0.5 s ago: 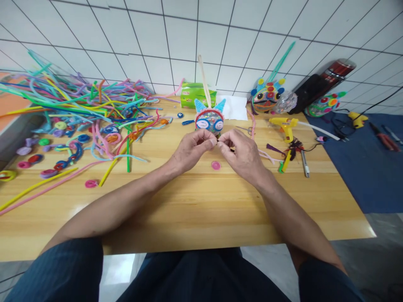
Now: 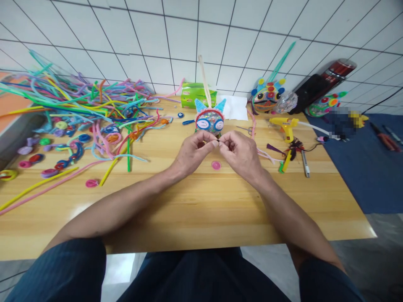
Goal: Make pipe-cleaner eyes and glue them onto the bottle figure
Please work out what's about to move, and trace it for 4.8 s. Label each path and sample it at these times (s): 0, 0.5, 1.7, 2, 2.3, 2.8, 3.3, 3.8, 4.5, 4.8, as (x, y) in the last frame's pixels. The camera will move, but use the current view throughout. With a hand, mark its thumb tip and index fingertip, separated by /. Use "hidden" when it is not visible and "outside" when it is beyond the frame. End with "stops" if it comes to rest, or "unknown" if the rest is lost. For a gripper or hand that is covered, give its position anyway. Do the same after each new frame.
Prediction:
black pipe cleaner: (219, 141) (222, 158) (217, 140) stops

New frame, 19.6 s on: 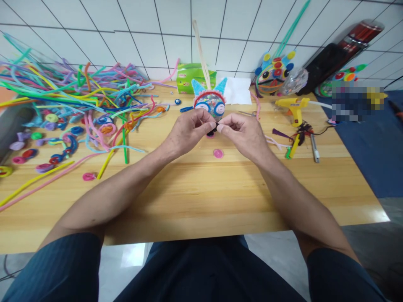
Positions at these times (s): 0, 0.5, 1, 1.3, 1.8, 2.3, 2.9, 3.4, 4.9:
black pipe cleaner: (217, 126) (225, 120) (222, 119) (216, 123) (217, 124) (221, 133) (219, 130) (225, 131) (198, 89)
bottle figure with blue ears: (210, 104) (210, 104) (210, 104) (210, 104) (210, 104) (210, 104) (210, 104) (210, 104) (204, 85)
left hand: (218, 125)/(212, 128) (217, 121)/(207, 127) (214, 119)/(208, 124) (213, 120)/(208, 124) (216, 117)/(210, 125) (218, 130)/(215, 132) (216, 127)/(212, 132) (217, 131)/(213, 135) (194, 91)/(190, 98)
right hand: (218, 127)/(218, 130) (248, 95)/(232, 107) (230, 110)/(234, 104) (221, 124)/(219, 129) (215, 124)/(216, 129) (221, 132)/(221, 136) (221, 131)/(222, 134) (378, 76)/(332, 112) (211, 106)/(215, 91)

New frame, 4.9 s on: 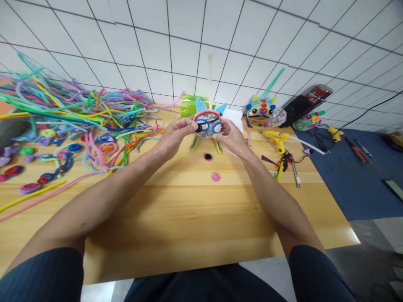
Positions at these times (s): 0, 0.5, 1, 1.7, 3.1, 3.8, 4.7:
black pipe cleaner: (203, 124) (186, 108) (185, 116) (188, 121) (228, 158) (221, 150) (228, 157)
bottle figure with blue ears: (209, 123) (191, 117) (191, 122) (194, 119) stops
pliers with yellow-green handles: (207, 140) (207, 140) (207, 140) (220, 130) (263, 155) (227, 162) (227, 167)
left hand: (200, 126)/(195, 130) (179, 114)/(176, 119) (181, 120)/(176, 124) (183, 125)/(179, 127) (222, 163)/(217, 165) (211, 152)/(207, 158) (217, 162)/(215, 166)
right hand: (211, 135)/(214, 122) (195, 127)/(197, 117) (202, 129)/(206, 119) (230, 137)/(230, 135) (238, 168)/(229, 158) (224, 174)/(222, 158) (221, 177)/(221, 172)

